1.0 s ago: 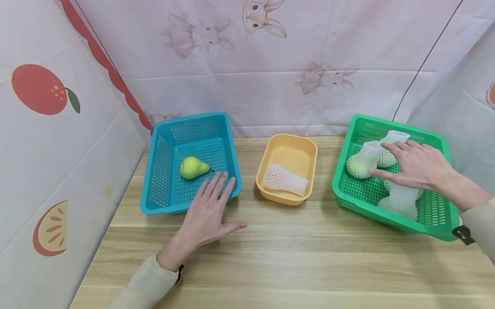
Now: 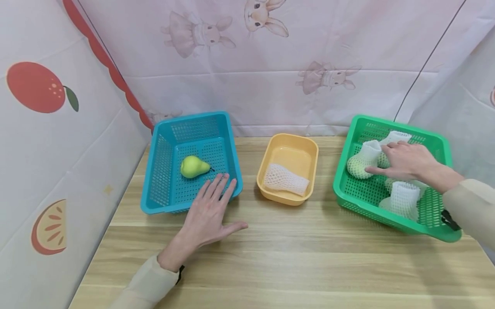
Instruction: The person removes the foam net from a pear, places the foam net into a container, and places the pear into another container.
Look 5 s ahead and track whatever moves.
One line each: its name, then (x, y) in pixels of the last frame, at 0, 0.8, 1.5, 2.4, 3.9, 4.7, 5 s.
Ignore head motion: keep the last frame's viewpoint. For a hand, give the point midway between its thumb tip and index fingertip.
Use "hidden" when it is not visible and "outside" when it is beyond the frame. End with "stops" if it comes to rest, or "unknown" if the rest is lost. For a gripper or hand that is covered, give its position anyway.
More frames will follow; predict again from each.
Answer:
green pear: (360, 166) (360, 165) (358, 165) (360, 165) (362, 158) (342, 173) (333, 182)
white foam net: (364, 160) (363, 159) (357, 158) (358, 158) (362, 149) (343, 163) (334, 173)
right hand: (369, 159) (367, 164) (357, 162) (360, 164) (365, 160) (346, 178) (337, 186)

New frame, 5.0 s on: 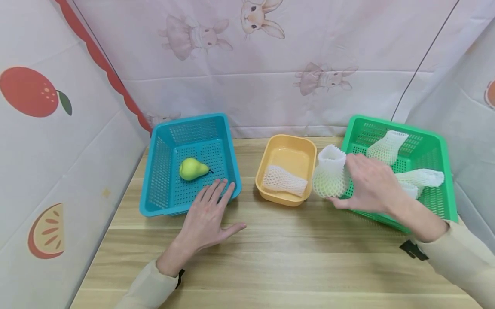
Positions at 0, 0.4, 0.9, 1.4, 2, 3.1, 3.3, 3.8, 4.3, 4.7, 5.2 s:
green pear: (330, 182) (316, 196) (303, 216) (296, 231) (296, 232) (297, 232) (296, 229) (290, 221) (283, 216) (279, 214) (275, 214)
white foam net: (331, 173) (316, 189) (302, 209) (294, 225) (294, 227) (297, 227) (297, 225) (294, 218) (289, 213) (286, 212) (283, 212)
left hand: (236, 204) (236, 204) (236, 205) (237, 206) (237, 206) (237, 207) (237, 207) (239, 207) (247, 208) (258, 212) (266, 214)
right hand: (335, 186) (322, 200) (306, 216) (295, 226) (295, 228) (299, 227) (296, 226) (292, 223) (285, 218) (282, 216) (277, 216)

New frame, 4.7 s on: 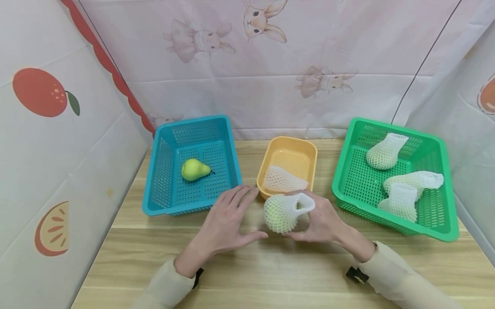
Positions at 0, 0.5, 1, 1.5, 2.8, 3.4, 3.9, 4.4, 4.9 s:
green pear: (280, 214) (276, 214) (274, 216) (273, 218) (269, 216) (270, 216) (272, 218) stops
white foam net: (287, 212) (284, 212) (282, 214) (281, 215) stops
left hand: (259, 212) (267, 214) (272, 217) (270, 219) (263, 215) (265, 215) (268, 216) stops
right hand: (282, 216) (277, 216) (277, 217) (276, 219) (281, 213) (274, 211) stops

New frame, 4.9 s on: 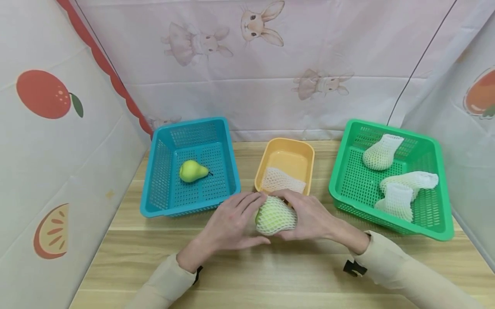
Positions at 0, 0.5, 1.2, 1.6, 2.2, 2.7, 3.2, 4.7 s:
green pear: (272, 217) (273, 219) (273, 219) (270, 219) (265, 217) (259, 211) (251, 207) (240, 209)
white foam net: (276, 217) (278, 219) (278, 219) (278, 219) (276, 216) (276, 211) (289, 205) (292, 162)
left hand: (264, 220) (253, 216) (258, 219) (259, 219) (257, 217) (251, 212) (240, 210) (229, 211)
right hand: (270, 215) (272, 216) (272, 217) (270, 216) (269, 214) (274, 210) (288, 205) (291, 164)

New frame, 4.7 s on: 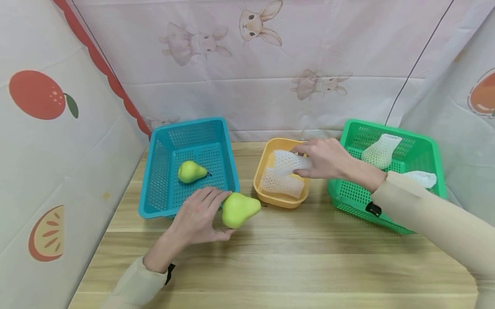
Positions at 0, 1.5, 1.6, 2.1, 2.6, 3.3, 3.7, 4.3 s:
green pear: (239, 209) (238, 210) (238, 210) (237, 210) (238, 209) (234, 204) (227, 198) (214, 186)
white foam net: (291, 162) (281, 155) (279, 156) (280, 160) (289, 155) stops
left hand: (228, 212) (227, 213) (227, 213) (226, 213) (227, 212) (223, 207) (217, 200) (204, 188)
right hand: (290, 164) (280, 155) (279, 156) (280, 162) (282, 153) (290, 155) (300, 168) (313, 182)

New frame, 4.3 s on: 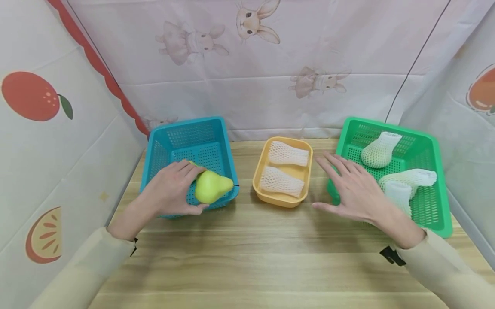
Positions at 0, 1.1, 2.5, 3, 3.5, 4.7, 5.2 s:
green pear: (212, 186) (201, 181) (201, 190) (196, 187) stops
left hand: (202, 189) (195, 183) (196, 187) (203, 179) (212, 185) (230, 204) (230, 206)
right hand: (312, 181) (321, 194) (327, 195) (340, 193) (351, 187) (387, 149) (392, 141)

